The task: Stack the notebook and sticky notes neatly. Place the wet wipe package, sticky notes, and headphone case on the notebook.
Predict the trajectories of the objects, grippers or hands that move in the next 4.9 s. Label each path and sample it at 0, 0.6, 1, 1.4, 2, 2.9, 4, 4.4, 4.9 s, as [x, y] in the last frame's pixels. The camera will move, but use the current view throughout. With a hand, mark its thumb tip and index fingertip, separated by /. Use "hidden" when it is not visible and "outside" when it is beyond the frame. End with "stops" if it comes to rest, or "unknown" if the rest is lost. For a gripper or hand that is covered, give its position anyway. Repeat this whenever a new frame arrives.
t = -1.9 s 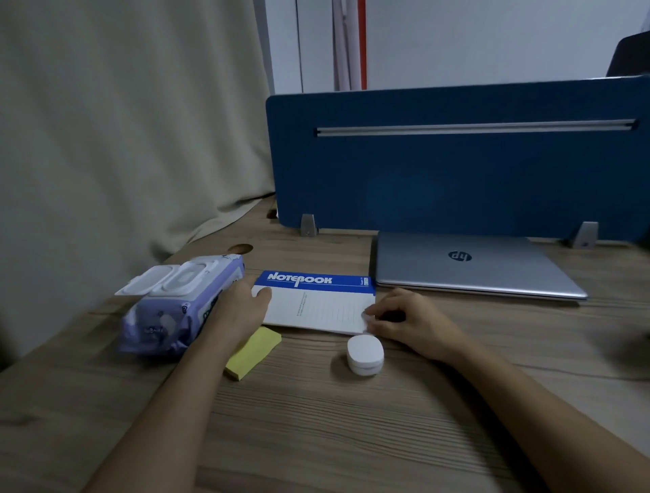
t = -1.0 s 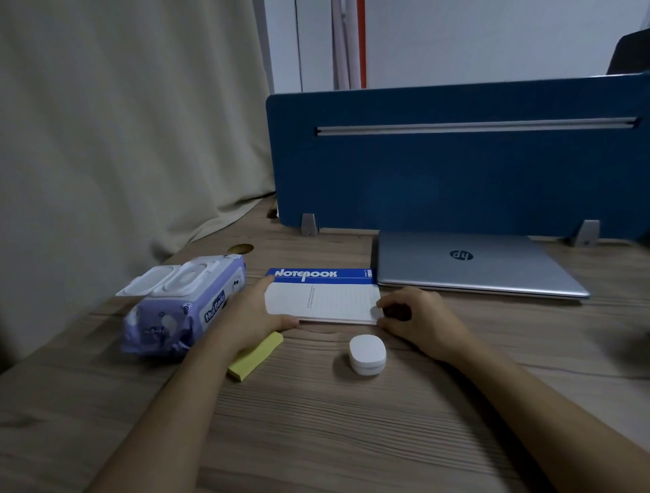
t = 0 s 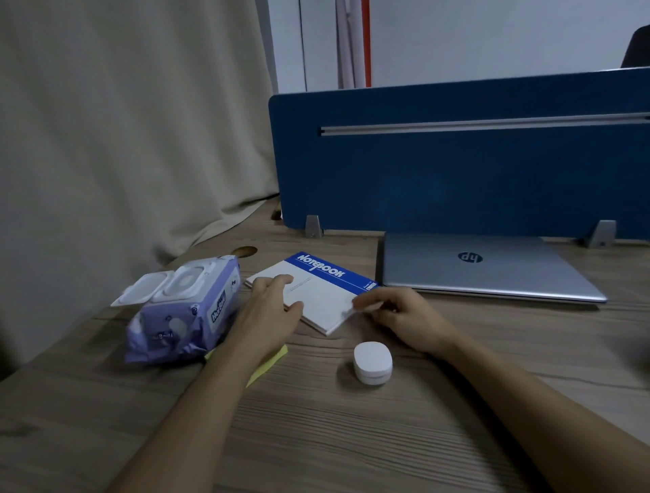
blue and white notebook: [313, 289] [313, 285] [324, 275] [335, 266] [333, 265] [344, 261] stops
purple wet wipe package: [186, 309] [186, 309] [186, 309] [186, 309] [186, 309] [186, 309] [188, 299] [206, 287] [219, 275]
left hand: [298, 298]/[290, 273] [314, 322]/[298, 266] [280, 298]/[287, 288] [295, 289]/[298, 269] [296, 287]/[296, 272] [305, 271]/[313, 255] [222, 312]/[127, 289] [228, 291]/[141, 255] [233, 284]/[226, 255]
right hand: [377, 311]/[353, 303] [374, 286]/[370, 269] [378, 299]/[365, 281] [366, 299]/[363, 282] [362, 290]/[367, 287] [369, 291]/[366, 281] [376, 331]/[369, 325] [378, 315]/[370, 307] [372, 297]/[366, 292]

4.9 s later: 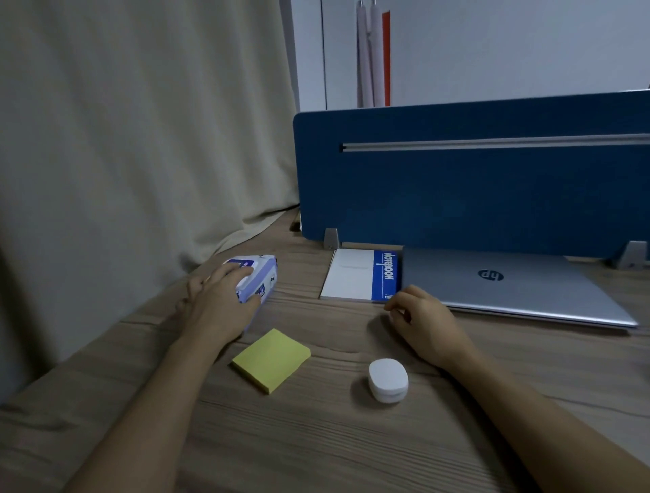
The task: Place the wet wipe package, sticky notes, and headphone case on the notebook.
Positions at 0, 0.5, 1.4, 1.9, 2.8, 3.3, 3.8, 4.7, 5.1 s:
purple wet wipe package: [242, 285] [246, 283] [311, 254] stops
yellow sticky note pad: [271, 360] [271, 360] [271, 360] [271, 360] [300, 333] [311, 335] [349, 288] [363, 263] [366, 262]
white headphone case: [388, 380] [388, 380] [388, 380] [388, 380] [388, 380] [386, 380] [404, 334] [412, 282] [411, 284]
left hand: [255, 294]/[248, 265] [262, 304]/[230, 267] [327, 279]/[302, 241] [325, 273]/[304, 236] [315, 334]/[288, 298] [315, 353]/[280, 295] [357, 305]/[330, 256] [356, 271]/[350, 248] [365, 270]/[355, 254]
right hand: [391, 312]/[384, 306] [391, 309]/[385, 304] [392, 289]/[388, 288] [394, 287]/[388, 287] [419, 346]/[414, 345] [399, 391]/[400, 351] [390, 349]/[397, 323] [401, 290]/[412, 268] [399, 291]/[411, 268]

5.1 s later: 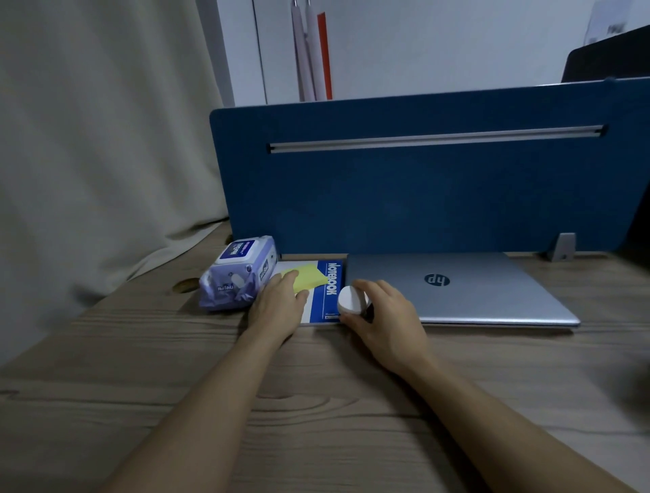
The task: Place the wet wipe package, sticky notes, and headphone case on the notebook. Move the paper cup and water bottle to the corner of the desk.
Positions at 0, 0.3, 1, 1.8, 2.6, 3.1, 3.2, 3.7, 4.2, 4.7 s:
white headphone case: [352, 301] [355, 299] [340, 305] [310, 298] stops
stack of paper cups: outside outside outside outside outside outside outside [592, 264] [547, 241] [533, 232]
left hand: [304, 287]/[294, 268] [293, 281]/[298, 274] [285, 311]/[295, 299] [276, 314]/[285, 299] [499, 379]/[519, 359] [522, 347]/[534, 325] [508, 334]/[513, 310] [508, 302]/[494, 299] [500, 297]/[479, 297] [498, 296]/[482, 290]
right hand: [340, 310]/[352, 282] [343, 309]/[353, 281] [334, 316]/[340, 295] [322, 303]/[321, 276] [596, 388]/[592, 354] outside outside [597, 298]/[613, 292] [549, 268]/[562, 270] [534, 257]/[542, 262]

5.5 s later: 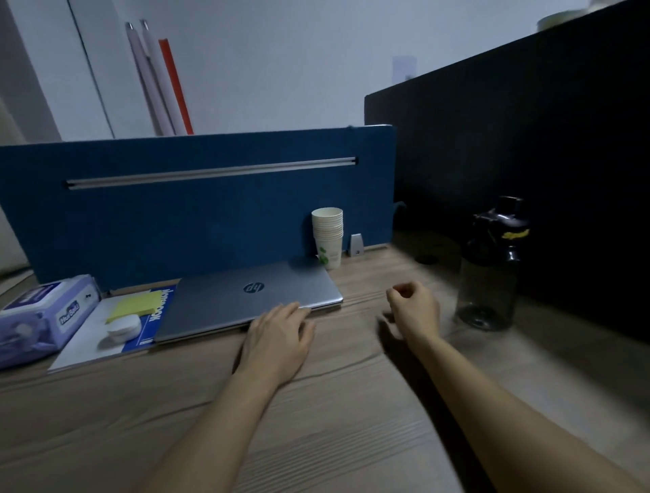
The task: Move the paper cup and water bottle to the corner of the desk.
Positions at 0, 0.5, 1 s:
dark translucent water bottle: [493, 267] [491, 269] [464, 265]
left hand: [311, 321]/[307, 307] [343, 348]/[343, 327] [324, 331]/[327, 306]
right hand: [389, 289]/[389, 290] [480, 317]/[509, 313] [454, 297]/[488, 279]

